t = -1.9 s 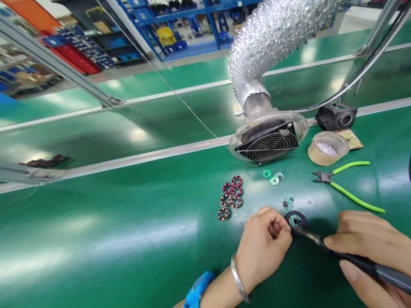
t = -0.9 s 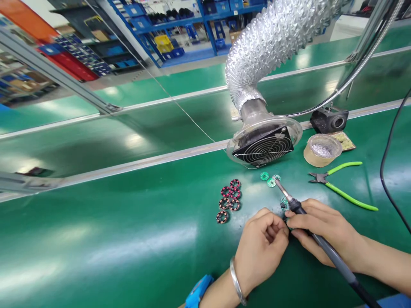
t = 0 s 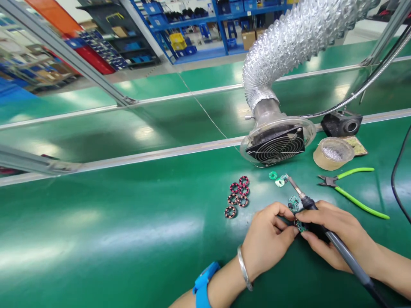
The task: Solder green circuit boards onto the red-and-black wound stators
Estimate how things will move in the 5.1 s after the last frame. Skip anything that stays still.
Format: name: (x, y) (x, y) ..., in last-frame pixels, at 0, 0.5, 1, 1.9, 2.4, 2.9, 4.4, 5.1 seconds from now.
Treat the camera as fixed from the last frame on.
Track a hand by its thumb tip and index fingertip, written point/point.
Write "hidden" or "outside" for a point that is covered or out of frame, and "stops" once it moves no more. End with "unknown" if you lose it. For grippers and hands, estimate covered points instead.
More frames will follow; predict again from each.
soldering iron: (333, 237) (333, 232) (325, 226) (327, 228) (327, 225) (333, 228) (330, 223) (317, 218)
stator with green circuit board: (300, 225) (302, 222) (289, 235) (243, 226) stops
dark wound stator: (243, 201) (243, 201) (243, 201) (243, 202) (254, 206) (303, 228) stops
thin solder wire: (200, 106) (201, 109) (188, 91) (197, 104) (197, 98) (198, 98) (203, 104) (205, 107)
left hand: (295, 230)/(295, 223) (298, 232)/(304, 233) (293, 246)/(290, 243) (236, 209)/(251, 197) (258, 214)/(265, 202) (299, 235)/(310, 222) (289, 225)/(298, 234) (291, 228)/(296, 236)
right hand: (309, 228)/(298, 220) (315, 227)/(302, 220) (317, 222)/(302, 216) (314, 220)/(301, 214) (314, 218)/(302, 209) (323, 221)/(309, 211) (318, 221)/(308, 214) (303, 210)/(294, 208)

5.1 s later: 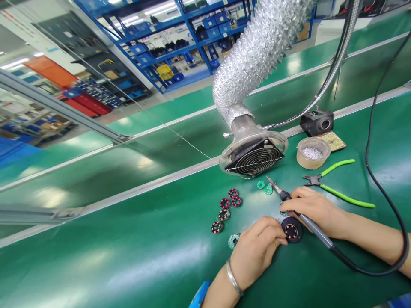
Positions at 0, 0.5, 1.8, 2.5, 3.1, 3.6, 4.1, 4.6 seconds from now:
soldering iron: (305, 220) (318, 215) (318, 246) (318, 221) (312, 232) (313, 238) (314, 239) (313, 242)
round green circuit board: (284, 211) (291, 207) (285, 230) (296, 219) (292, 231) (293, 236) hidden hidden
thin solder wire: (180, 137) (176, 135) (170, 132) (172, 132) (176, 134) stops
left hand: (281, 235)/(287, 242) (276, 237)/(285, 237) (279, 231)/(279, 242) (287, 246)/(300, 251) (280, 238)/(285, 228) (284, 239)/(291, 236) (287, 238)/(292, 228) (279, 234)/(287, 238)
right hand: (291, 214)/(283, 214) (300, 204)/(291, 206) (295, 241)/(287, 237) (302, 225)/(293, 216) (294, 238)/(286, 228) (300, 239)/(285, 237) (298, 238)/(287, 239) (298, 236)/(285, 240)

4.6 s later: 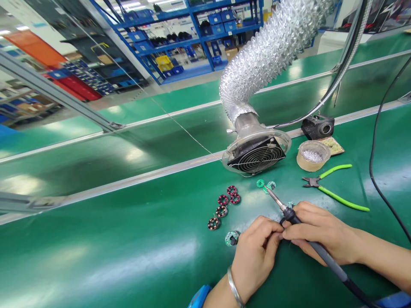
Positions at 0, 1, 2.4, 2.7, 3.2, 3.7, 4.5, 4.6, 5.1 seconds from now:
soldering iron: (311, 241) (312, 237) (351, 262) (350, 262) (357, 258) (313, 239) (328, 248) (336, 248) (351, 253)
left hand: (277, 233)/(285, 237) (285, 237)/(286, 242) (280, 239)/(285, 243) (281, 239)/(285, 243) (280, 239)/(286, 244) (283, 243)/(288, 246) (281, 240)/(282, 244) stops
right hand: (296, 236)/(284, 238) (300, 237)/(282, 233) (330, 258)/(319, 257) (332, 261)/(322, 261) (337, 258)/(325, 251) (299, 231)/(284, 233) (308, 240)/(289, 230) (318, 245)/(298, 228) (330, 254)/(314, 253)

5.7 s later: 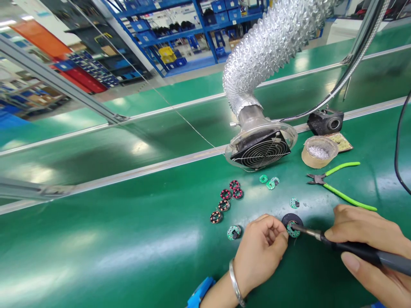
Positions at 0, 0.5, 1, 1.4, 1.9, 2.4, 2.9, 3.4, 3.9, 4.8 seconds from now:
soldering iron: (366, 252) (321, 236) (321, 234) (321, 238) (321, 240) (317, 236) (322, 247) (324, 247) (359, 260) (360, 260)
left hand: (283, 237)/(286, 241) (283, 238)/(286, 239) (293, 240)/(289, 232) (297, 235)/(296, 231) (287, 237)/(287, 242) (287, 238)/(285, 243) (290, 237)/(285, 239) (287, 238)/(286, 245) stops
right hand: (345, 254)/(328, 247) (303, 226)/(289, 227) (304, 225)/(289, 223) (301, 230)/(286, 223) (302, 231)/(287, 227) (302, 233)/(285, 226) (306, 237)/(289, 239) (310, 236)/(289, 233) (344, 256)/(327, 257) (339, 256)/(328, 258)

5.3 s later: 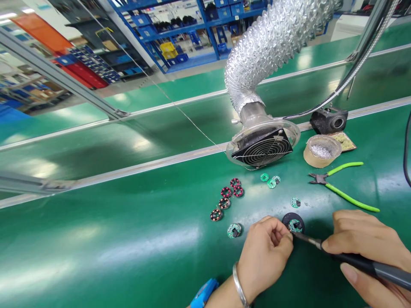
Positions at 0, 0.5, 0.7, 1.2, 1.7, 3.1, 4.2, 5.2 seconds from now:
soldering iron: (361, 264) (364, 264) (369, 262) (323, 238) (329, 231) (322, 235) (321, 233) (315, 226)
stator with green circuit board: (234, 230) (234, 230) (234, 230) (234, 230) (234, 230) (234, 230) (229, 251) (169, 140)
round green circuit board: (295, 226) (295, 226) (295, 226) (295, 228) (300, 227) (297, 228) (240, 241) (176, 136)
thin solder wire: (185, 115) (186, 115) (185, 115) (183, 115) (178, 110) (191, 119) (192, 125) (193, 124)
left hand: (287, 236)/(288, 244) (287, 237)/(289, 245) (287, 236)/(288, 245) (287, 236)/(289, 244) (292, 233)/(294, 237) (291, 238)/(298, 237) (235, 243)/(240, 228) (238, 187)/(232, 170)
right hand: (342, 259)/(329, 263) (341, 259)/(329, 259) (355, 261)/(333, 255) (306, 230)/(292, 227) (308, 232)/(297, 224) (301, 234)/(292, 227) (305, 229)/(293, 228) (303, 220)/(290, 221)

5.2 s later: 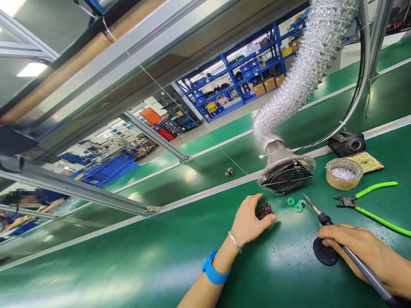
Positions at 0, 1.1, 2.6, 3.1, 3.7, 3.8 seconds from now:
soldering iron: (346, 249) (358, 251) (353, 242) (359, 234) (352, 271) (352, 272)
red-and-black wound stator: (268, 210) (326, 253) (325, 251) (326, 253) hidden hidden
red-and-black wound stator: (265, 206) (272, 245) stops
red-and-black wound stator: (260, 214) (268, 231) stops
thin solder wire: (234, 162) (235, 161) (228, 155) stops
left hand: (268, 210)/(262, 194) (323, 260)/(331, 246) (324, 267)/(324, 243) (328, 264)/(327, 253) (313, 262)/(324, 271) (313, 261)/(320, 263)
right hand: (332, 242)/(319, 243) (337, 236)/(327, 235) (337, 231)/(324, 225) (339, 233)/(327, 226) (331, 256)/(321, 260) (331, 257)/(320, 260)

